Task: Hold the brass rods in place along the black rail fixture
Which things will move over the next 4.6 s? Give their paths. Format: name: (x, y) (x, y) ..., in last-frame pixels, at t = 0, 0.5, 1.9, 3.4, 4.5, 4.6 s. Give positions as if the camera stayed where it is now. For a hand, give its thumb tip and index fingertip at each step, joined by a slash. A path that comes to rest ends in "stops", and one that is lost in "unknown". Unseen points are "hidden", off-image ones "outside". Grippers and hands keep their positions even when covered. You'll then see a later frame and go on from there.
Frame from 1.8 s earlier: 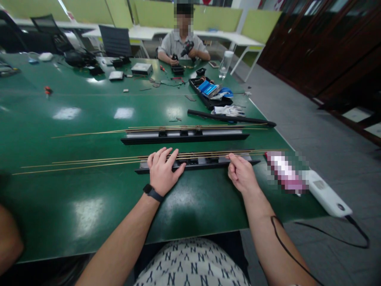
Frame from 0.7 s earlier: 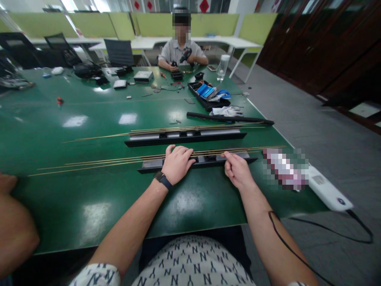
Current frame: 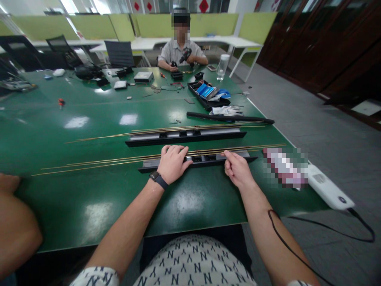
left hand: (191, 160)/(190, 150) (199, 158)/(196, 152) (187, 160)/(186, 151) (173, 161)/(172, 150) stops

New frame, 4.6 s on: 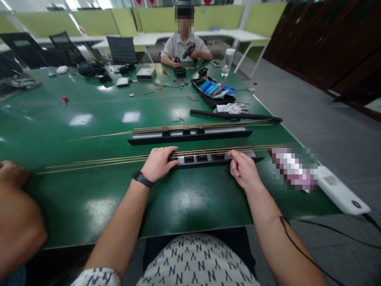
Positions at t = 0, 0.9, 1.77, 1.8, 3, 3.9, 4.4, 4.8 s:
left hand: (178, 161)/(177, 148) (183, 174)/(178, 160) (183, 175)/(178, 160) (182, 175)/(178, 160) (195, 160)/(186, 150) (192, 161)/(186, 147) (189, 160)/(184, 148) (188, 160)/(183, 148)
right hand: (231, 150)/(229, 154) (231, 150)/(229, 153) (239, 149)/(237, 152) (240, 149)/(237, 152) (234, 149)/(231, 154) stops

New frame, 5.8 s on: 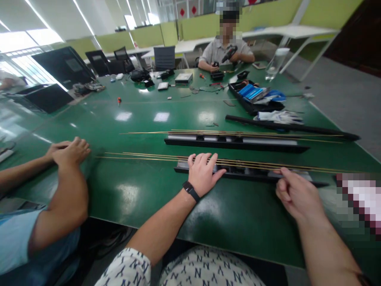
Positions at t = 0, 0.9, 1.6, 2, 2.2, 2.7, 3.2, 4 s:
long thin brass rod: (193, 161) (190, 162) (193, 162) (195, 162) (196, 162) (198, 162) (203, 162) (210, 163)
right hand: (280, 168)/(276, 171) (292, 167)/(286, 172) (301, 167)/(295, 173) (297, 166)/(293, 173) (292, 166)/(287, 173) (291, 166)/(286, 173) (287, 166)/(283, 172) (300, 167)/(294, 173)

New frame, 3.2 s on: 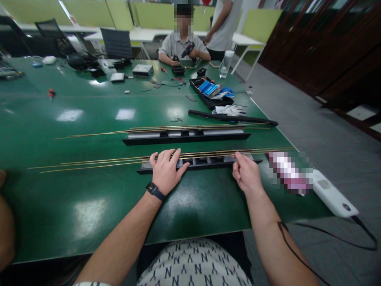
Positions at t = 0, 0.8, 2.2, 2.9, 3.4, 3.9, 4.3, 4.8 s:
long thin brass rod: (168, 159) (176, 158) (183, 158) (189, 156) (193, 156) (197, 156) (198, 157) (201, 156)
right hand: (236, 151)/(234, 157) (244, 150)/(241, 155) (237, 151)/(235, 156) (243, 150)/(239, 155) (242, 151)/(240, 155) (241, 151)/(239, 156) (240, 151)/(237, 156) (238, 151)/(236, 156)

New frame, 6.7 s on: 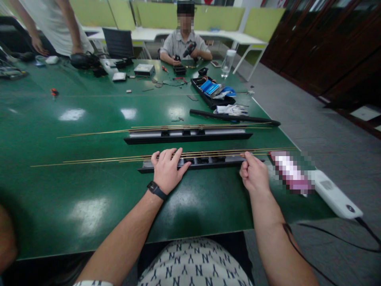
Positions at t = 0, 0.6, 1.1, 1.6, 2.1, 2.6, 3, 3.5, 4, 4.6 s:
long thin brass rod: (214, 155) (216, 155) (219, 154) (219, 154) (221, 155) (215, 155) (209, 155) (205, 155) (198, 156) (194, 156)
right hand: (245, 150)/(243, 155) (243, 151)/(241, 156) (247, 150)/(244, 155) (242, 151)/(240, 156) (246, 151)/(243, 154) (240, 151)/(236, 156) (234, 152)/(232, 156) stops

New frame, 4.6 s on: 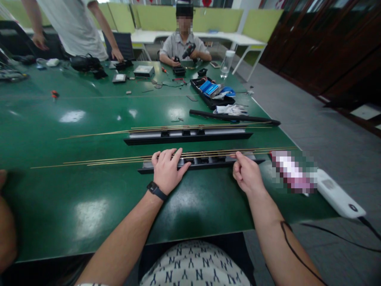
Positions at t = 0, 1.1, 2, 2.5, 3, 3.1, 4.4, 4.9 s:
long thin brass rod: (194, 156) (186, 157) (178, 158) (175, 158) (174, 158) (174, 158) (170, 158) (168, 158)

